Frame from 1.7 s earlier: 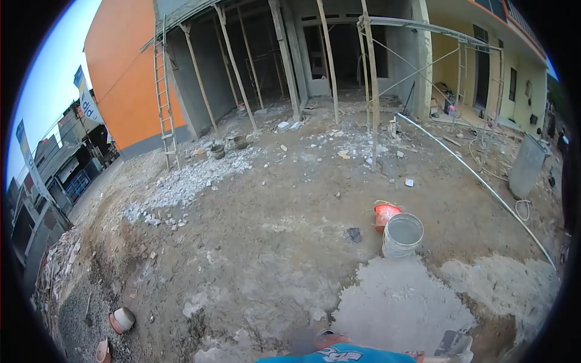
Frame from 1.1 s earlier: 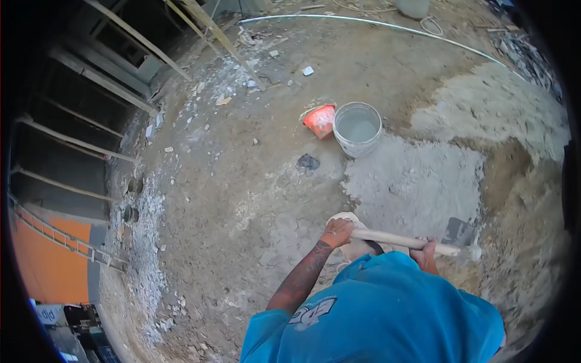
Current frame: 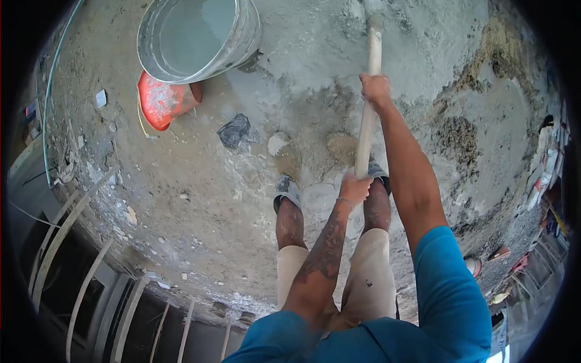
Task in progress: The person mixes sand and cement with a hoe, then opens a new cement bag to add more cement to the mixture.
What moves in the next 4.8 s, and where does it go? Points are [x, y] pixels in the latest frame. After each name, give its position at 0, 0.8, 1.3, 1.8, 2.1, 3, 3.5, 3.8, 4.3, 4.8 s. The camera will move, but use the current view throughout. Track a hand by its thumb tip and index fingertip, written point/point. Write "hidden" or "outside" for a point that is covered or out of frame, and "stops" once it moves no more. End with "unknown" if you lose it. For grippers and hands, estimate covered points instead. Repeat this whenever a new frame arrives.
wooden-handled hoe: [373, 73] [366, 57] [379, 132] [337, 39] [348, 83] [472, 3] [393, 70] [379, 122] [444, 76] [434, 127]
left hand: [371, 178]/[367, 184] [374, 129]/[371, 134] [345, 239]/[340, 235] [357, 97]/[355, 103] [356, 206]/[353, 208] [431, 109]/[417, 101] [366, 180]/[362, 177] [340, 235]/[334, 234] [427, 139]/[422, 141] [358, 224]/[347, 219]
right hand: [364, 78]/[367, 86] [354, 22]/[360, 34] [358, 153]/[357, 158] outside [337, 97]/[349, 101] outside/[461, 7] [381, 76]/[390, 80] [373, 143]/[382, 147] [441, 52]/[441, 61] [418, 135]/[418, 141]

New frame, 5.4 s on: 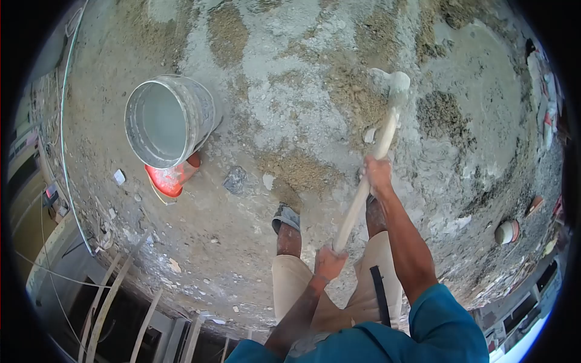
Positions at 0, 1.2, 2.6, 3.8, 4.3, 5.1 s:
wooden-handled hoe: [382, 147] [276, 100] [306, 94] [314, 13] [351, 113] [364, 108]
left hand: [343, 251]/[334, 251] [352, 193]/[352, 197] [342, 224]/[336, 220] [340, 80]/[340, 89] [351, 237]/[345, 233] [370, 242]/[364, 234]
right hand: [367, 157]/[367, 162] [274, 122]/[283, 107] [294, 145]/[302, 145] outside [336, 144]/[345, 137] [349, 144]/[366, 133]

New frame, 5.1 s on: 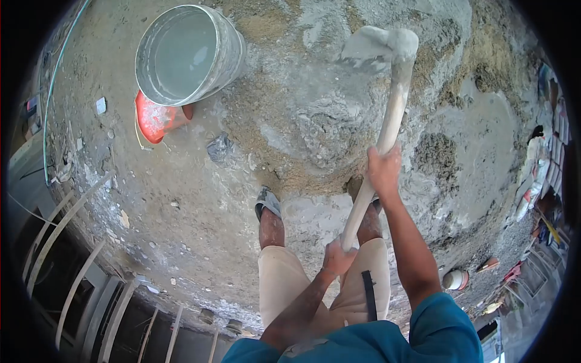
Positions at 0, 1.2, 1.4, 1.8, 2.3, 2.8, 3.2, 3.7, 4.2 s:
wooden-handled hoe: [393, 123] [425, 46] [405, 73] [397, 28] [350, 34] [361, 60] [311, 81] [296, 50] [351, 108]
left hand: [354, 247]/[348, 239] [419, 104]/[412, 107] [387, 173]/[376, 175] [345, 162]/[335, 157] [362, 113]/[359, 124] [339, 188]/[330, 184] [354, 182]/[353, 187] [322, 147]/[319, 150] [379, 244]/[370, 245]
right hand: [371, 148]/[386, 144] [422, 19]/[427, 27] [397, 53]/[405, 61] [372, 37]/[381, 38] [341, 18]/[357, 15] [339, 78]/[362, 72] [306, 82]/[317, 74] [280, 36]/[301, 26] [342, 137]/[353, 131]

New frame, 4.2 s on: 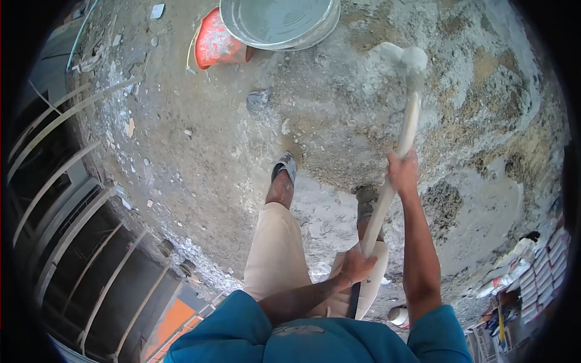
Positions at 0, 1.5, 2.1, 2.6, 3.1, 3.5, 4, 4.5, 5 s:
wooden-handled hoe: [409, 134] [428, 138] [513, 170] [483, 162] [418, 198] [515, 35] [495, 66] [430, 165] [484, 23]
left hand: [374, 255]/[364, 252] [361, 210]/[350, 213] [428, 199]/[425, 190] [423, 194]/[415, 188] [326, 262]/[321, 253] [482, 48]/[473, 36] [437, 100]/[433, 83] [346, 234]/[342, 213] [449, 67]/[441, 49]
right hand: [391, 154]/[399, 153] [411, 134]/[418, 142] [509, 168]/[508, 174] [470, 157]/[472, 170] [376, 224]/[379, 222] [502, 57]/[513, 63] [444, 165]/[445, 161] [390, 177]/[385, 181] [469, 17]/[467, 27]

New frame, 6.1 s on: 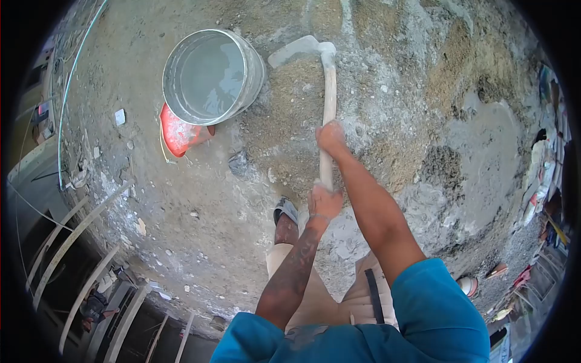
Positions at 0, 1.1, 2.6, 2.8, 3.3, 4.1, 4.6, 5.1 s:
wooden-handled hoe: [330, 107] [395, 158] [427, 91] [399, 149] [468, 31] [401, 176] [418, 158] [393, 107]
left hand: [340, 189]/[328, 191] [330, 262]/[322, 249] [409, 175]/[395, 173] [358, 253]/[350, 241] [463, 63]/[449, 54] [339, 271]/[330, 258] [355, 225]/[347, 214] [364, 192]/[360, 193]
right hand: [319, 129]/[329, 127] [349, 207]/[352, 209] [413, 91]/[423, 94] [383, 168]/[382, 171] [454, 33]/[458, 38] [390, 190]/[395, 188] [401, 155]/[396, 161] [385, 100]/[393, 106]

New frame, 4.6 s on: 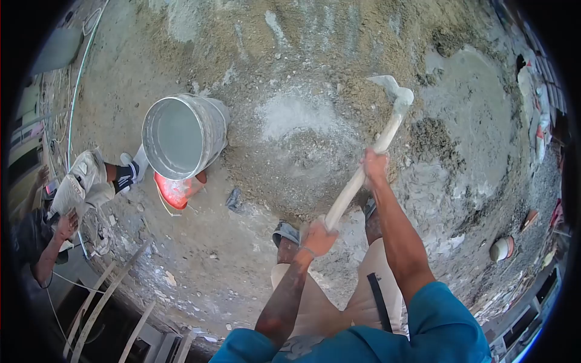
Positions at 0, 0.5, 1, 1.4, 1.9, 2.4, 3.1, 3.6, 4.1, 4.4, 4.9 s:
wooden-handled hoe: [382, 143] [337, 105] [391, 169] [336, 191] [321, 232] [355, 208] [378, 232] [380, 219] [383, 220] [377, 194] [372, 184]
left hand: [336, 230]/[327, 222] [335, 196]/[332, 198] [352, 273]/[345, 271] [315, 296]/[309, 294] [324, 288]/[310, 282] [350, 270]/[331, 266] [392, 275]/[375, 270] [388, 269]/[367, 268] [405, 264]/[390, 267] [414, 258]/[400, 262] [391, 277]/[382, 278]
right hand: [366, 147]/[365, 155] [331, 100]/[343, 103] [367, 200]/[379, 197] [315, 223]/[330, 218] [425, 189]/[430, 184] [511, 191]/[505, 195] [498, 224]/[494, 223] [493, 222]/[491, 222] [527, 173]/[523, 171] [474, 174]/[473, 166] [362, 209]/[365, 208]

